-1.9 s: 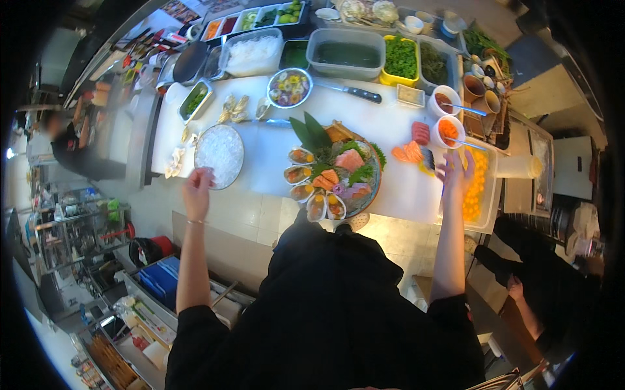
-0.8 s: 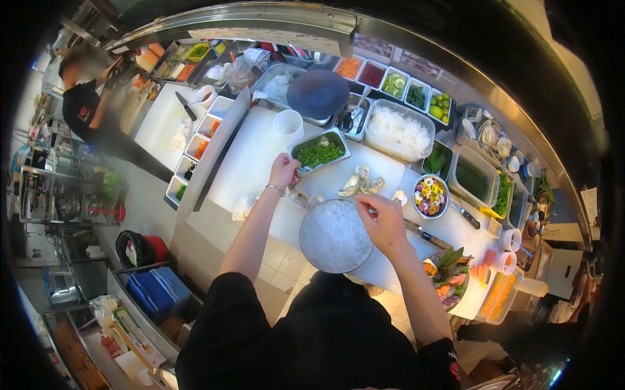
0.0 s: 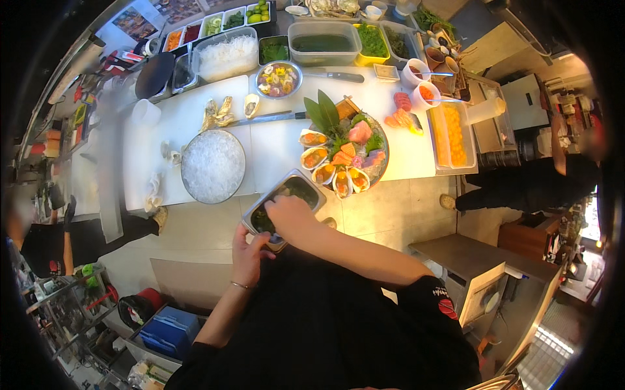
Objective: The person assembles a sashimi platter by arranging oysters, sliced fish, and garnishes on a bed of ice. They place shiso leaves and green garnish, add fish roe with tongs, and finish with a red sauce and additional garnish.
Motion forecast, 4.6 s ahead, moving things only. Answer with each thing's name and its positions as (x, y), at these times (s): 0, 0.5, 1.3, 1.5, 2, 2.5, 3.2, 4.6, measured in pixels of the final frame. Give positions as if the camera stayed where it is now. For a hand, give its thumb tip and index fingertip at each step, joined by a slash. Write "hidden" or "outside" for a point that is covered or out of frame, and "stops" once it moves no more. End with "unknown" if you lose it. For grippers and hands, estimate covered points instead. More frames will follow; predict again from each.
metal pan of chopped green onions: (283, 208) (285, 214) (254, 195) (256, 195) (270, 203) (293, 216) (296, 218) (163, 141)
left hand: (266, 234)/(259, 217) (271, 232)/(266, 216) (247, 215)/(246, 200) (248, 217)/(247, 203) (262, 219)/(261, 206) (277, 228)/(280, 213) (280, 227)/(284, 212) (150, 176)/(153, 167)
right hand: (275, 219)/(274, 213) (316, 153)/(315, 149) (316, 163)/(312, 161) (331, 165)/(328, 159) (317, 186)/(313, 183) (291, 226)/(290, 218) (359, 184)/(358, 177) (148, 177)/(139, 166)

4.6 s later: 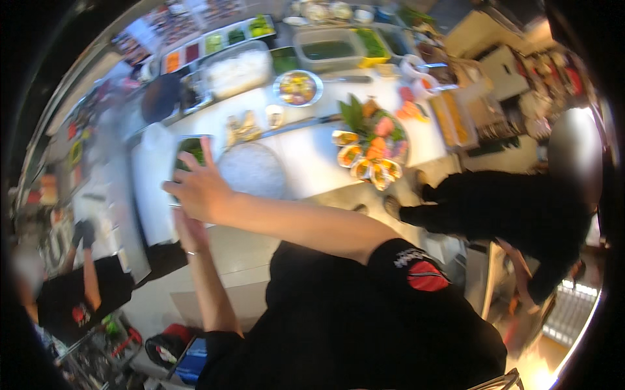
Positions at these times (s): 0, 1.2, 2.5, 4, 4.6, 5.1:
metal pan of chopped green onions: (192, 161) (184, 137) stops
green sea grape strand: hidden hidden hidden (305, 164) (301, 163) (331, 189)
left hand: (179, 202)/(179, 192) (195, 243)/(175, 236) (289, 207)/(288, 203) (313, 176)/(314, 168) (296, 161)/(301, 159) (326, 191)/(327, 189)
right hand: (184, 201)/(171, 190) (419, 53)/(415, 49) (407, 33)/(407, 33) (330, 192)/(331, 188) (312, 165)/(302, 149) (335, 190)/(333, 184)

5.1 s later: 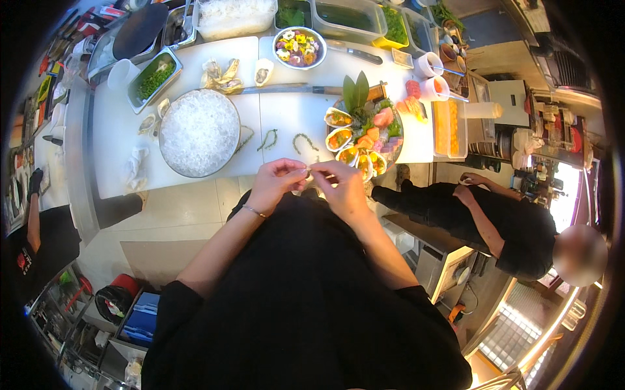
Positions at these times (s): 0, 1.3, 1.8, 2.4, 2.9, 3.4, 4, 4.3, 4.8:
green sea grape strand: (304, 138) (304, 138) (304, 138) (304, 138) (296, 144) (304, 173) (338, 175) (355, 176) hidden
left hand: (302, 171)/(303, 168) (322, 181)/(323, 178) (161, 124)/(164, 120) (103, 50)/(94, 51) (292, 143)/(300, 126) (297, 181)/(299, 173) (325, 174)/(334, 175) (333, 196)/(333, 181) (249, 168)/(240, 151)
right hand: (313, 174)/(313, 166) (358, 172)/(354, 164) (376, 164)/(375, 155) (334, 176)/(321, 161) (299, 154)/(305, 139) (307, 181)/(309, 176) (335, 195)/(337, 174) (361, 182)/(361, 175) (277, 157)/(270, 127)

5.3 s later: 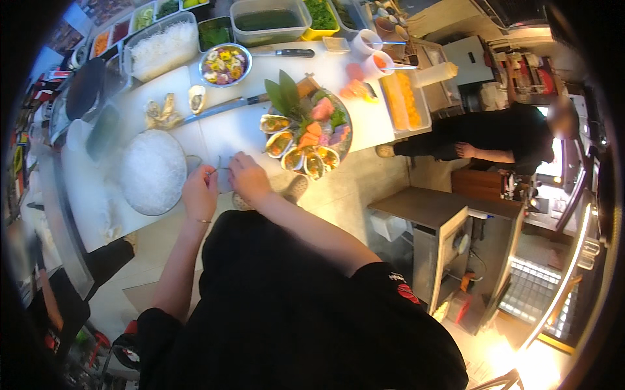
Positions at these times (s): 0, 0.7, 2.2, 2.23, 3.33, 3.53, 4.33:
green sea grape strand: (194, 161) (208, 162) hidden hidden hidden hidden hidden
left hand: (216, 175)/(214, 171) (197, 166)/(197, 163) outside outside (288, 136)/(289, 115) (299, 145)/(298, 117) (255, 145)/(244, 133)
right hand: (234, 170)/(234, 162) (222, 176)/(221, 172) (367, 202)/(369, 195) (367, 202)/(368, 195) (325, 129)/(320, 121) (316, 137)/(312, 129) (375, 122)/(371, 113)

